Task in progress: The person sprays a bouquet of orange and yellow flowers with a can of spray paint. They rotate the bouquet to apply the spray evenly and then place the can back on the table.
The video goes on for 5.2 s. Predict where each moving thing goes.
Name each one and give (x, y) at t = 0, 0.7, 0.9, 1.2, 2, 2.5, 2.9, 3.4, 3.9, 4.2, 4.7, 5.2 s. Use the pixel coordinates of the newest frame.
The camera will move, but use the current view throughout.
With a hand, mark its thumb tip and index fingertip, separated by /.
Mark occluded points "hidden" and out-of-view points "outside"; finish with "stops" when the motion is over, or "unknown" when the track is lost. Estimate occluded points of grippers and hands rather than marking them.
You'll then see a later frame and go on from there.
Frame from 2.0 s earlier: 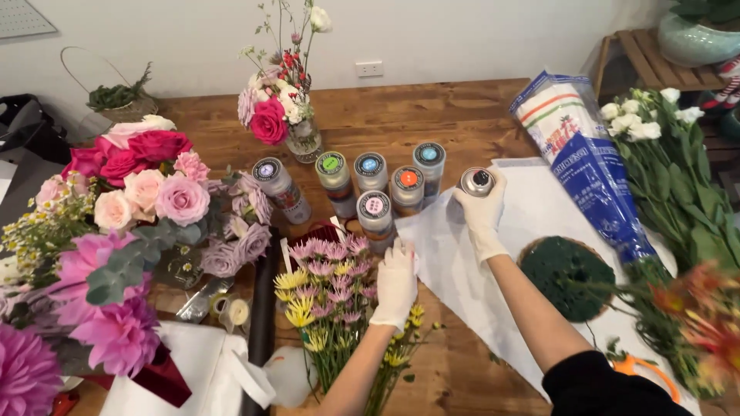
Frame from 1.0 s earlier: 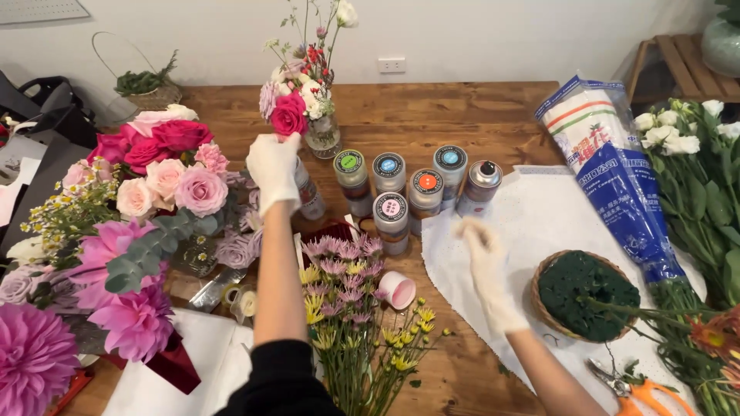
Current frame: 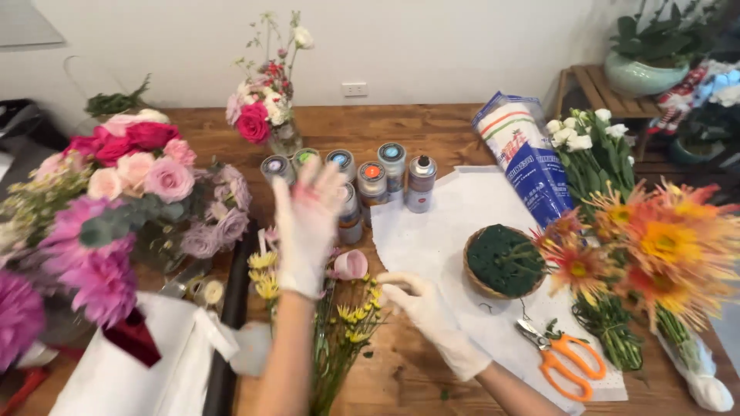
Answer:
spray can with orange-label cap: (372, 188) (372, 188) (372, 188) (372, 188) (377, 195) (375, 203) (445, 309) (384, 218) (378, 209) stops
green paint spray can: (306, 164) (306, 164) (306, 164) (306, 164) (306, 164) (306, 164) (306, 164) (306, 164) (313, 175) (306, 137) (439, 309) (500, 389)
spray can cap with green label: (306, 157) (306, 157) (306, 157) (306, 157) (306, 157) (306, 157) (306, 157) (306, 157) (310, 153) (298, 119) (423, 292) (483, 342)
left hand: (278, 180)/(315, 160) (422, 237)/(448, 219) (432, 221)/(433, 211) (361, 206)/(328, 166) (392, 191)/(375, 167) (402, 214)/(375, 182) (454, 297)/(438, 275) (401, 199)/(385, 179) (310, 163)/(313, 139) (309, 130)/(301, 116) (440, 326)/(447, 262) (512, 354)/(506, 339)
right hand: (385, 288)/(378, 280) (427, 336)/(427, 352) (457, 336)/(464, 359) (500, 377)/(492, 386) (475, 349)/(468, 358) (421, 333)/(449, 269) (435, 348)/(488, 282) (497, 358)/(533, 321) (485, 341)/(500, 303) (467, 326)/(477, 290) (416, 334)/(459, 252) (478, 410)/(513, 337)

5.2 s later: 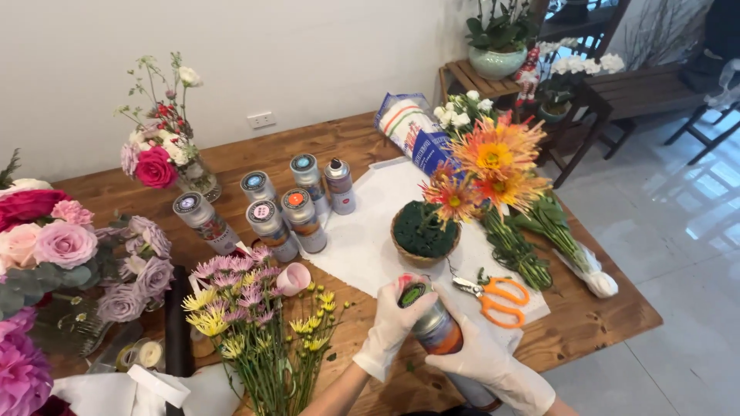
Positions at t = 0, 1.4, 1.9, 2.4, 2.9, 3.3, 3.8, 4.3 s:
green paint spray can: (437, 329) (613, 291) (718, 222) outside (728, 163) (691, 167) (667, 149) outside
spray can cap with green label: (414, 297) (368, 298) stops
left hand: (435, 294)/(429, 285) (373, 201)/(375, 194) (430, 197)/(417, 173) (487, 188)/(424, 161) (421, 201)/(417, 161) (401, 201)/(413, 158) (397, 197)/(411, 155) (295, 108)/(285, 160)
right hand: (425, 355)/(437, 284) (624, 249)/(567, 259) (727, 178)/(676, 191) (650, 146)/(665, 32) (577, 165)/(543, 100) (564, 170)/(532, 109) (567, 165)/(539, 98) (652, 111)/outside

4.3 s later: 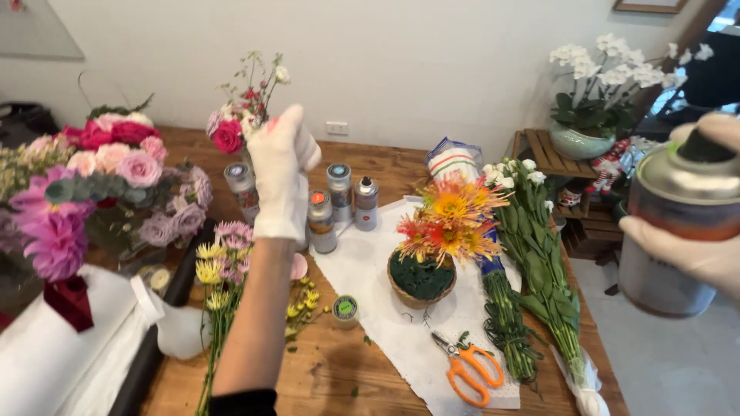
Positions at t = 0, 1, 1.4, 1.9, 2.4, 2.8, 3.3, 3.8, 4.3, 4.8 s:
green paint spray can: (676, 229) (591, 302) (582, 272) (582, 270) (580, 332) (538, 350) (546, 360) (539, 366) (560, 373) (588, 343)
orange and yellow flower arrangement in a basket: (439, 240) (445, 234) (450, 231) (450, 229) (438, 240) (453, 241) (469, 243) (463, 236) (421, 234) (455, 241)
left hand: (305, 116)/(278, 151) (468, 211)/(479, 213) (471, 194)/(495, 195) (470, 189)/(482, 194) (408, 239)/(422, 223) (463, 259)/(456, 241) (482, 261)/(485, 241) (473, 251)/(480, 230) (407, 239)/(402, 206) (473, 267)/(447, 241)
right hand: (627, 221)/(688, 112) (552, 295)/(615, 217) (546, 261)/(582, 187) (550, 257)/(590, 184) (545, 320)/(616, 253) (504, 343)/(549, 287) (521, 342)/(554, 300) (519, 353)/(547, 299) (523, 357)/(587, 302) (550, 335)/(596, 270)

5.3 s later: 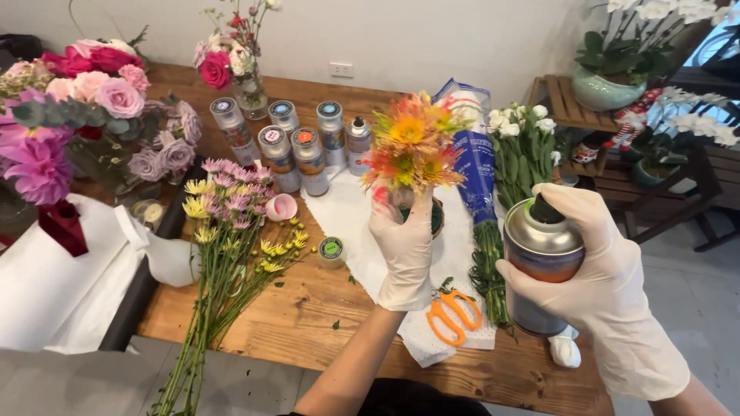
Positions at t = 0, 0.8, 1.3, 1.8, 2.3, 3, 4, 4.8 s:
green paint spray can: (541, 263) (525, 267) (528, 250) (533, 244) (544, 245) (533, 240) (535, 227) (509, 226)
orange and yellow flower arrangement in a basket: (410, 171) (431, 166) (440, 169) (438, 166) (429, 164) (424, 169) (415, 166) (414, 164)
left hand: (427, 183)/(401, 166) (459, 181)/(440, 162) (465, 191)/(446, 170) (461, 183)/(450, 173) (452, 189)/(433, 183) (449, 203)/(421, 223) (433, 184)/(415, 172) (387, 140)/(408, 135)
right hand: (504, 263)/(548, 195) (490, 272)/(527, 204) (493, 250)/(534, 188) (501, 239)/(535, 179) (512, 238)/(559, 175) (497, 235)/(532, 174) (501, 222)/(529, 161) (480, 228)/(509, 168)

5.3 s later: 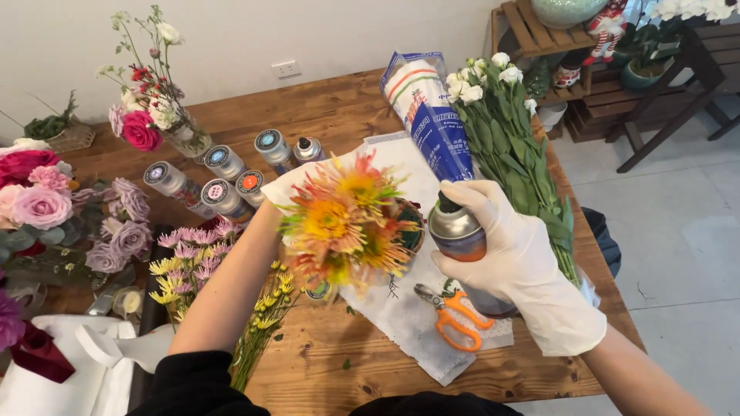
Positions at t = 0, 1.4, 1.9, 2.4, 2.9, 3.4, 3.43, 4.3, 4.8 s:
green paint spray can: (467, 250) (458, 306) (469, 206) (440, 195) (451, 202) (481, 281) (477, 297) (329, 347) (323, 323)
orange and yellow flower arrangement in a basket: (353, 224) (365, 223) (366, 229) (377, 227) (379, 227) (352, 224) (352, 224) (348, 230) (343, 229)
left hand: (342, 179)/(362, 164) (336, 215)/(350, 188) (346, 198)/(351, 192) (350, 193)/(351, 188) (352, 194)/(351, 188) (302, 245)/(310, 226) (301, 243)/(307, 225) (318, 253)/(320, 233) (301, 248)/(301, 253)
right hand: (436, 256)/(443, 187) (436, 307)/(462, 235) (447, 207)/(449, 113) (428, 185)/(365, 136) (433, 189)/(372, 132) (458, 275)/(469, 195) (453, 290)/(467, 211) (326, 330)/(313, 293) (326, 312)/(300, 270)

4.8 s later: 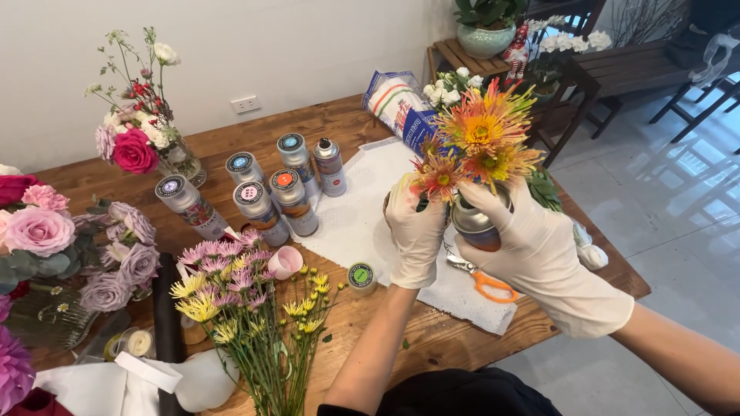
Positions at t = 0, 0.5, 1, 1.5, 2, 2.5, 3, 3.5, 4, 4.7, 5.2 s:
green paint spray can: (482, 229) (486, 228) (552, 264) (538, 266) (529, 252) (535, 248) (561, 246) (562, 229) (570, 229) (545, 250) (517, 284)
left hand: (435, 179)/(433, 184) (434, 179)/(430, 187) (441, 216)/(435, 205) (465, 191)/(448, 184) (459, 195)/(448, 187) (456, 196)/(445, 185) (458, 204)/(450, 197) (483, 186)/(484, 179) (453, 217)/(441, 206) (385, 269)/(357, 258) (374, 281)/(354, 258)
right hand: (469, 229)/(464, 179) (470, 233)/(474, 185) (523, 264)/(551, 210) (506, 268)/(527, 201) (498, 258)/(508, 206) (499, 253)/(516, 200) (530, 245)/(552, 183) (530, 235)/(541, 179) (542, 240)/(556, 179) (533, 249)/(537, 185) (511, 268)/(506, 222)

